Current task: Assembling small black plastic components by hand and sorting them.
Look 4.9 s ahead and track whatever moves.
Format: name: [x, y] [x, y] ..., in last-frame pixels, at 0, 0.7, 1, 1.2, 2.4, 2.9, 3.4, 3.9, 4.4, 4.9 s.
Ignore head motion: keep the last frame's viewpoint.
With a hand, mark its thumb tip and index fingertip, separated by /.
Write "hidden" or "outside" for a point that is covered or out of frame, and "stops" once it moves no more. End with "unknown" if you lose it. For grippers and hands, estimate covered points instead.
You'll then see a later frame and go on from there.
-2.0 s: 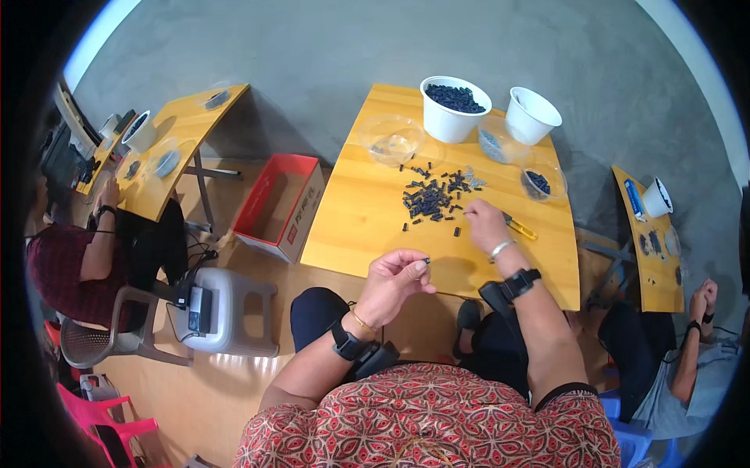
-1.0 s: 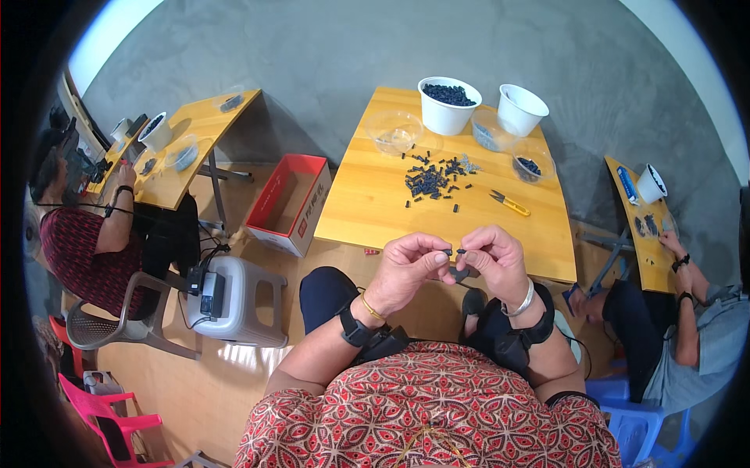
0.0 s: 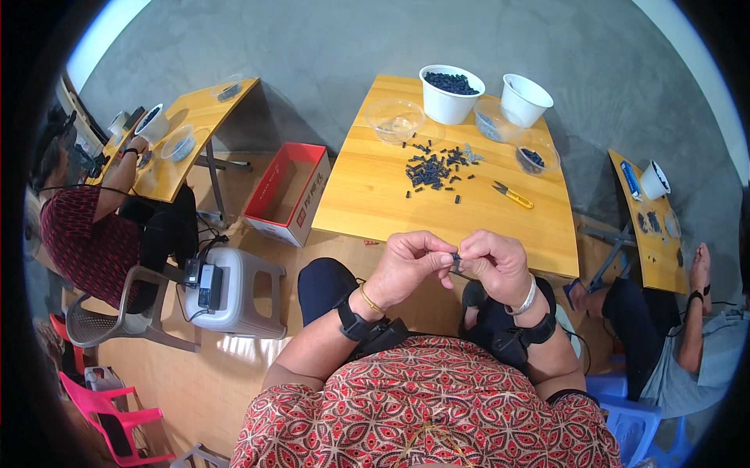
small black plastic sleeve: [454, 256] [450, 240] [450, 241] [448, 238] hidden hidden hidden hidden [462, 232] [461, 228]
small black plastic cap: [458, 257] [454, 240] [455, 241] [454, 239] hidden hidden hidden hidden [470, 231] [467, 226]
left hand: [446, 259]/[451, 257] [438, 245]/[444, 240] [443, 246]/[448, 241] [443, 242]/[451, 236] [442, 241]/[442, 244] [438, 240]/[440, 240] [444, 232]/[439, 237] [444, 218]/[452, 227] [455, 240]/[459, 236] [452, 234]/[456, 233]
right hand: [462, 262]/[466, 262] [466, 239]/[460, 236] [460, 247]/[460, 242] [456, 246]/[457, 242] [446, 209]/[442, 214] [440, 208]/[439, 213] [459, 197]/[454, 197] [460, 227]/[460, 220] [483, 226]/[477, 223] [469, 231]/[469, 223]

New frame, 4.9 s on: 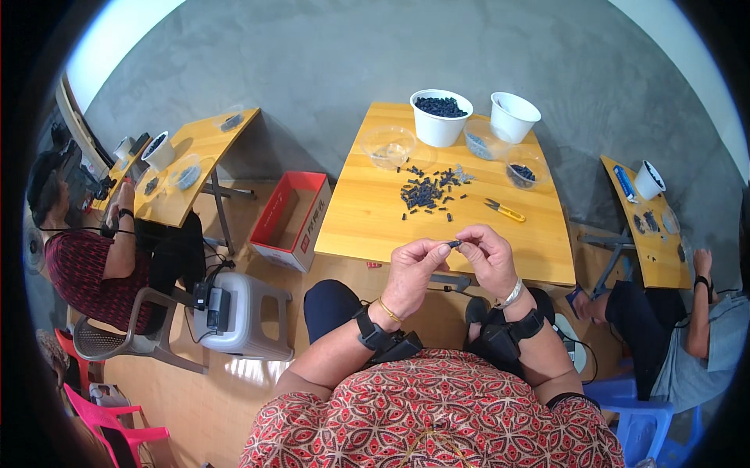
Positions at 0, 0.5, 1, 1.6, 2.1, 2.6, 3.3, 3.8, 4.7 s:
small black plastic sleeve: [449, 216] [449, 216] [449, 216] [447, 215] [429, 226] [418, 223] [422, 229] stops
left hand: [443, 251]/[448, 250] [438, 252]/[442, 255] [396, 236]/[392, 229] [403, 227]/[404, 224] [424, 237]/[431, 239] [414, 236]/[417, 233] [418, 243]/[420, 241] stops
right hand: [460, 247]/[460, 240] [463, 240]/[461, 238] [504, 172]/[506, 168] [456, 222]/[462, 221] [437, 238]/[436, 234] [490, 202]/[490, 197] [461, 186]/[457, 179] [489, 207]/[489, 197] [478, 205]/[480, 202]

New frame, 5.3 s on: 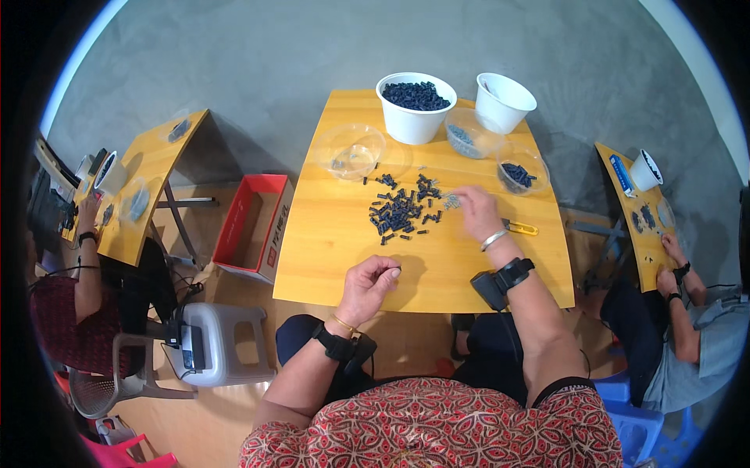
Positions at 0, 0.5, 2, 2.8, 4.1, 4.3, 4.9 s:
small black plastic sleeve: [400, 269] hidden [396, 265] [390, 269] [414, 319] [421, 318] [427, 317]
tiny grey pin: hidden hidden [463, 227] [462, 248] [430, 324] [430, 326] [434, 321]
right hand: [460, 200]/[457, 199] [453, 214]/[456, 212] [468, 231]/[467, 225] [463, 252]/[465, 250] [438, 329]/[440, 325] [439, 328]/[441, 325] [439, 333]/[430, 334]

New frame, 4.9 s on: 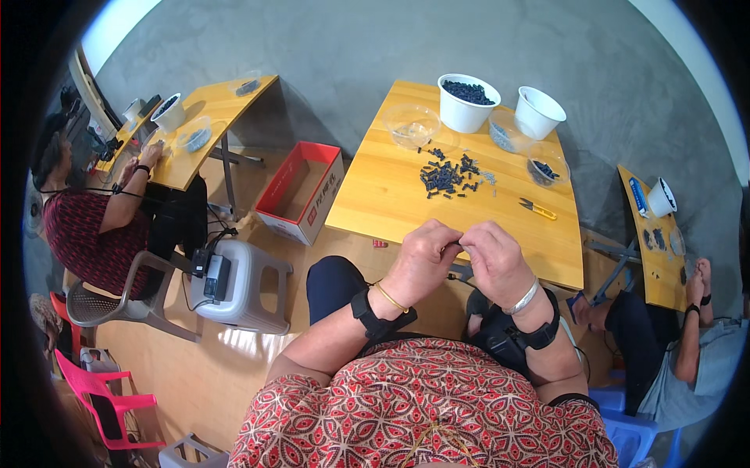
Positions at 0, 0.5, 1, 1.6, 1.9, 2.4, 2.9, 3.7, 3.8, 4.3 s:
small black plastic sleeve: [464, 241] [467, 243] [467, 247] [462, 241] [446, 235] [423, 227] [423, 221] [454, 243] stops
tiny grey pin: [470, 241] [472, 243] [470, 247] [466, 241] [449, 235] [425, 227] [425, 221] hidden hidden hidden
small black plastic cap: hidden hidden hidden hidden hidden [446, 195] [460, 205] [461, 245] stops
left hand: [454, 246]/[458, 239] [460, 250]/[464, 244] [461, 251]/[464, 248] [457, 248]/[461, 246] [451, 253]/[454, 254] [419, 232]/[422, 230] [417, 228]/[423, 223] [445, 249]/[453, 241] [445, 248]/[453, 242] [448, 251]/[455, 249]
right hand: [473, 251]/[468, 244] [478, 246]/[476, 242] [477, 249]/[475, 248] [474, 256]/[464, 223] [466, 268]/[452, 233] [452, 198]/[450, 191] [459, 208]/[462, 207] [465, 244]/[465, 242] [464, 245]/[465, 243] [460, 249]/[463, 252]

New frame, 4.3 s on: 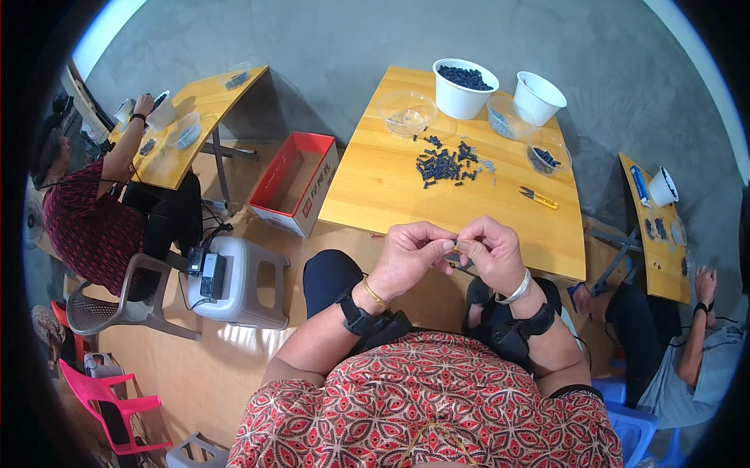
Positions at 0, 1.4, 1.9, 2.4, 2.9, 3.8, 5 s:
small black plastic sleeve: [454, 242] [456, 229] hidden hidden hidden [471, 217] [467, 219]
small black plastic cap: [457, 243] hidden hidden hidden hidden [476, 217] [473, 216]
left hand: [447, 246]/[454, 243] [453, 234]/[452, 231] [450, 237]/[447, 239] [447, 236]/[444, 240] [446, 236]/[444, 241] [460, 215]/[459, 225] [456, 223]/[462, 226]
right hand: [460, 243]/[463, 246] [463, 235]/[461, 232] [455, 208]/[448, 207] [449, 210]/[446, 214] [448, 209]/[447, 213] [477, 224]/[478, 217] [478, 220]/[475, 210]

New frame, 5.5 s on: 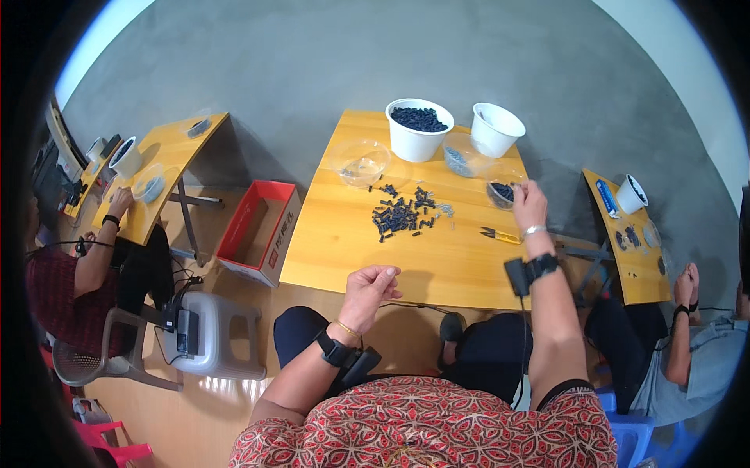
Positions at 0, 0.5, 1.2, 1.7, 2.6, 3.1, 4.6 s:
left hand: [389, 272]/[396, 276] [383, 270]/[388, 271] [385, 269]/[390, 267] [383, 267]/[387, 268] [400, 275]/[371, 241] unknown
right hand: [515, 188]/[518, 187] [424, 231]/[425, 230] [403, 238]/[403, 235] [391, 278]/[396, 275] [416, 233]/[418, 231] [405, 237]/[408, 229] [456, 232]/[458, 229]

